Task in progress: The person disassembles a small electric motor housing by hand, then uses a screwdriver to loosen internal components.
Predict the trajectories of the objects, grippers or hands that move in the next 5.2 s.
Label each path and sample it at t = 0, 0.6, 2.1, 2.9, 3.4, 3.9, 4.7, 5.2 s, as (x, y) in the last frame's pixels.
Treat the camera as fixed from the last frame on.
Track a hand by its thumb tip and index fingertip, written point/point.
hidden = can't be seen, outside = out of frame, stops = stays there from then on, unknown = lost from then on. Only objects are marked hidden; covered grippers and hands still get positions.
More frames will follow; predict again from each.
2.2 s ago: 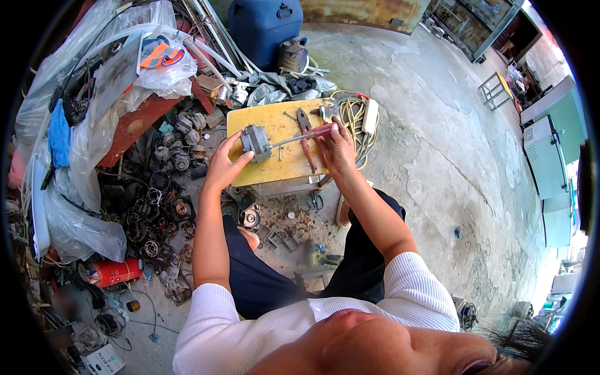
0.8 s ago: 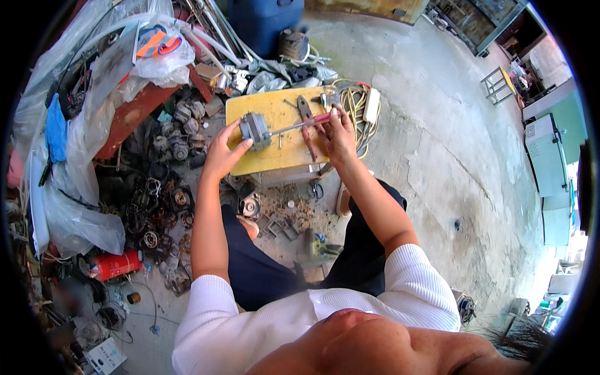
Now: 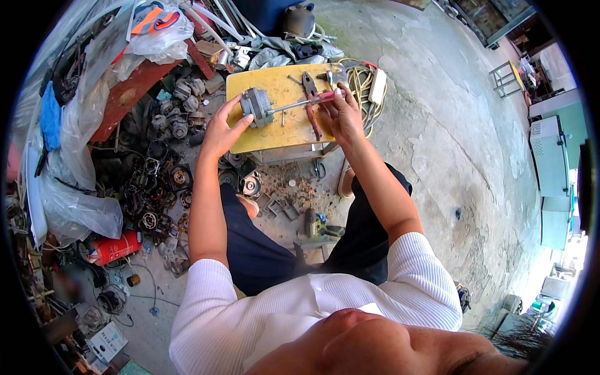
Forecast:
red-handled socket screwdriver: (307, 102) (335, 79) (312, 100) stops
long thin metal bolt: hidden hidden hidden hidden (249, 120) (236, 121) hidden hidden
left hand: (250, 117)/(239, 96) (249, 115)/(239, 96) (252, 118)/(242, 95) (252, 122)/(240, 95) (250, 123)/(245, 117) (234, 128)/(230, 121) (259, 121)/(240, 88) (265, 122)/(245, 86)
right hand: (335, 92)/(337, 85) (344, 83)/(352, 81) (276, 117)/(272, 111) (279, 114)/(278, 111) (288, 114)/(286, 105) (278, 117)/(273, 105) (289, 128)/(290, 119) (274, 147)/(279, 135)

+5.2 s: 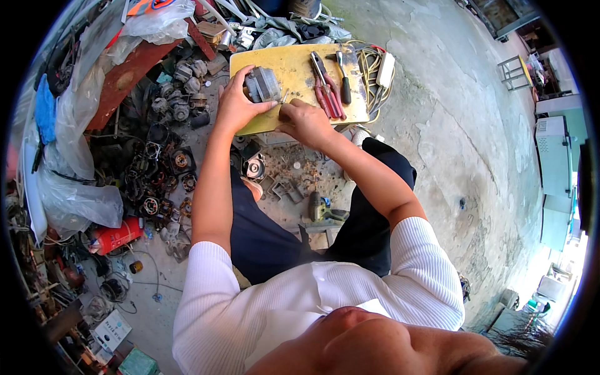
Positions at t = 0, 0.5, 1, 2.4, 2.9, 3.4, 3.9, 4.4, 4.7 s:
small grey electric motor: (262, 85) (261, 96) (260, 86) (245, 84) (246, 84) (263, 90) (263, 88) (264, 84) (263, 83)
left hand: (271, 103)/(250, 66) (268, 97)/(253, 81) (256, 77)/(250, 76) (250, 102)/(226, 69) (256, 99)/(229, 70) (266, 94)/(248, 74) (260, 84)/(249, 74) (261, 76)/(250, 73) (258, 73)/(251, 66)
right hand: (280, 129)/(286, 117) (297, 109)/(300, 96) (305, 111)/(307, 97) (333, 71)/(335, 69) (341, 84)/(356, 81) (341, 80)/(354, 77) (321, 94)/(337, 94) (316, 91)/(334, 93) (320, 86)/(336, 83)

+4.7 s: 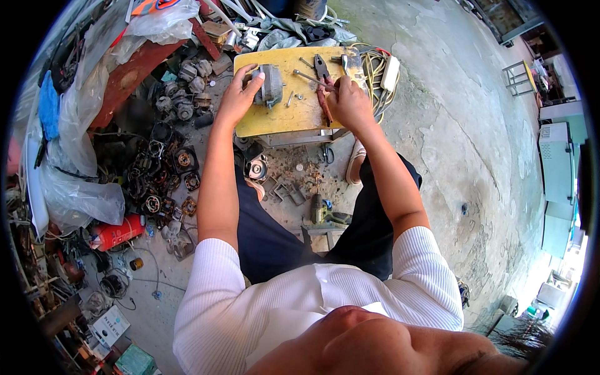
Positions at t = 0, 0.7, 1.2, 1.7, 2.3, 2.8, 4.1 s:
red-handled socket screwdriver: (325, 84) (326, 67) (318, 70) (320, 70) (318, 69) stops
left hand: (262, 74)/(256, 67) (280, 98)/(256, 66) (278, 99)/(256, 66) (280, 106)/(258, 72) (281, 104)/(258, 72) (283, 105)/(257, 74) (282, 112)/(255, 80)
right hand: (325, 89)/(341, 86) (354, 60)/(347, 66) (351, 64)/(335, 71) (352, 58)/(338, 72) (350, 61)/(346, 60) (352, 64)/(346, 59) (351, 66)/(347, 60)

